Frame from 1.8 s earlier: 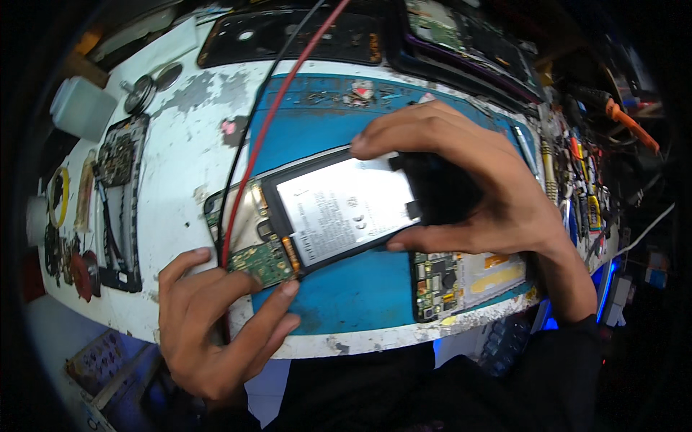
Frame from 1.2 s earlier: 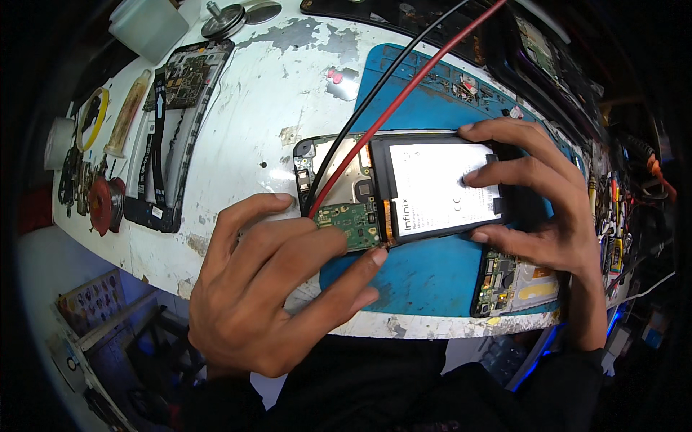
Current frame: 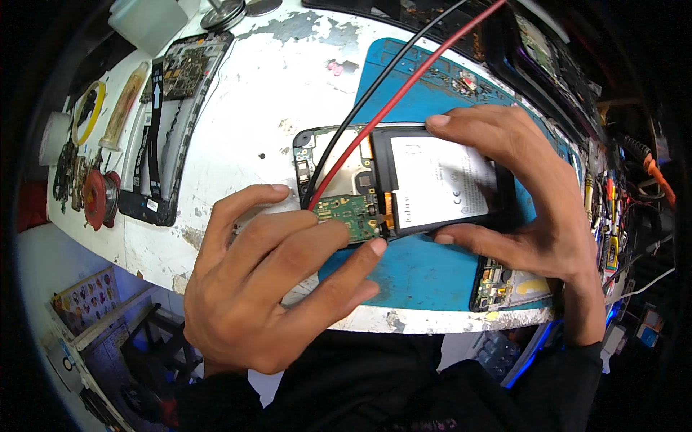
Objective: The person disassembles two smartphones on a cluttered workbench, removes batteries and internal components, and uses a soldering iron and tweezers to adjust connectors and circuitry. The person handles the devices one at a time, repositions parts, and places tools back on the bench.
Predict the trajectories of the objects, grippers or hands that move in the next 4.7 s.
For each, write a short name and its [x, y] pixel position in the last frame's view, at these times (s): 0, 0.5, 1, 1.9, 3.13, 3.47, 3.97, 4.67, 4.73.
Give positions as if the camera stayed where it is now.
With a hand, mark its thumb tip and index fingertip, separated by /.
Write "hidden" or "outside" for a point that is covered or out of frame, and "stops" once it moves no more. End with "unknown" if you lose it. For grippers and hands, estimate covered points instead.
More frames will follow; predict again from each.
loose phone battery with white label: [443, 180] [569, 197] [550, 192] [544, 187] [544, 187] [544, 187] [539, 186] [149, 185] [160, 201]
opened black smartphone with green circuit board: [400, 185] [400, 185] [400, 185] [400, 185] [400, 185] [400, 185] [400, 185] [400, 185] [406, 168]
phone chassis with yellow adhesive strips: [517, 286] [517, 286] [534, 270] [571, 324] [610, 269] hidden hidden hidden hidden
left hand: [354, 294]/[371, 252] [346, 281]/[348, 217] [446, 308]/[501, 246] [453, 321]/[575, 287] [433, 275]/[485, 215] [499, 238]/[534, 184] [523, 196]/[545, 146] [133, 189]/[99, 136] [143, 205]/[112, 162]
right hand: [448, 238]/[433, 133] [557, 235]/[576, 155] [538, 218]/[553, 169] [513, 332]/[585, 272] [605, 266]/[614, 264] [630, 290]/[636, 284] [619, 310]/[622, 299] [510, 240]/[533, 169] [479, 229]/[496, 145]

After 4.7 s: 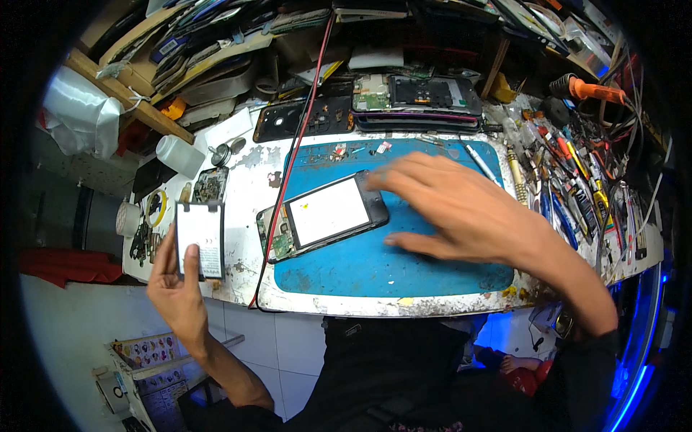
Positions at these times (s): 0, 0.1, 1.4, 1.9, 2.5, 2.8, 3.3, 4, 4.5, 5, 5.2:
loose phone battery with white label: [200, 240] [207, 251] [247, 241] stops
opened black smartphone with green circuit board: [322, 216] [322, 217] [399, 231] [396, 222] [382, 218] [382, 229] [394, 230] stops
silver precision screwdriver: [482, 165] [482, 165] [482, 165] [482, 165] [482, 165] [482, 165] [482, 165] [482, 165] [484, 180] [511, 233] [511, 233]
flat gray metal tool: [570, 262] [570, 262] [570, 262] [528, 236] [560, 252] [566, 249] [576, 242] [576, 242] hidden hidden hidden
left hand: [194, 242]/[175, 220] [198, 253]/[181, 234] [243, 252]/[211, 219] [427, 303]/[452, 253] [379, 294]/[412, 273] [361, 294]/[384, 268] [358, 294]/[354, 280] [316, 316]/[316, 315] [363, 314]/[359, 315] [366, 310]/[358, 310] [360, 307]/[349, 304]
right hand: [399, 238]/[379, 183] [374, 239]/[348, 183] [545, 229]/[551, 215] [537, 249]/[543, 236] [560, 262]/[566, 251] [562, 265]/[566, 254] [588, 253]/[590, 243] [569, 248]/[577, 238] [502, 208]/[505, 185] [522, 248]/[529, 233] [554, 249]/[559, 241]

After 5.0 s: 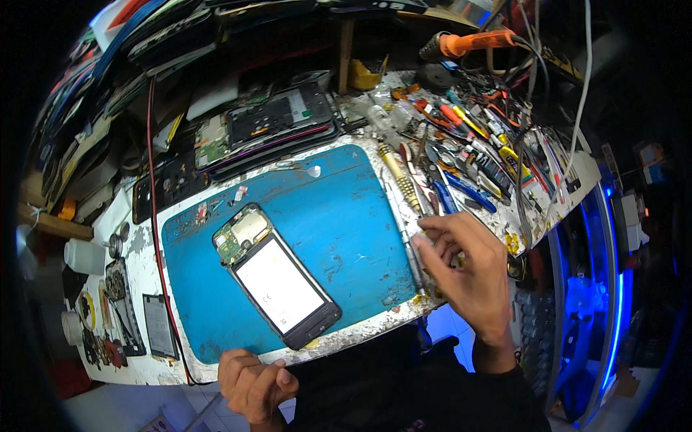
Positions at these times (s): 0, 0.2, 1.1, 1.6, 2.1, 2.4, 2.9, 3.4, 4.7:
opened black smartphone with green circuit board: [274, 278] [274, 278] [275, 280] [270, 285] [287, 278] [282, 284] [274, 304] [264, 304] [272, 294]
double-ended metal pry tool: hidden hidden [464, 198] [548, 205] [464, 264] [455, 258] [396, 270] [331, 263] [362, 290]
left hand: [282, 360]/[276, 362] [275, 359]/[266, 357] [312, 338]/[263, 303] [280, 358]/[274, 298] [259, 305]/[310, 243] [272, 314]/[298, 240] [286, 335]/[287, 262] [267, 335]/[274, 264] [288, 327]/[265, 254]
right hand: [424, 244]/[427, 225] [465, 228]/[468, 219] [469, 202]/[458, 179] [557, 200]/[548, 191] [434, 278]/[437, 264] [435, 272]/[443, 250] [373, 287]/[391, 254] [303, 298]/[323, 264] [354, 303]/[339, 317]

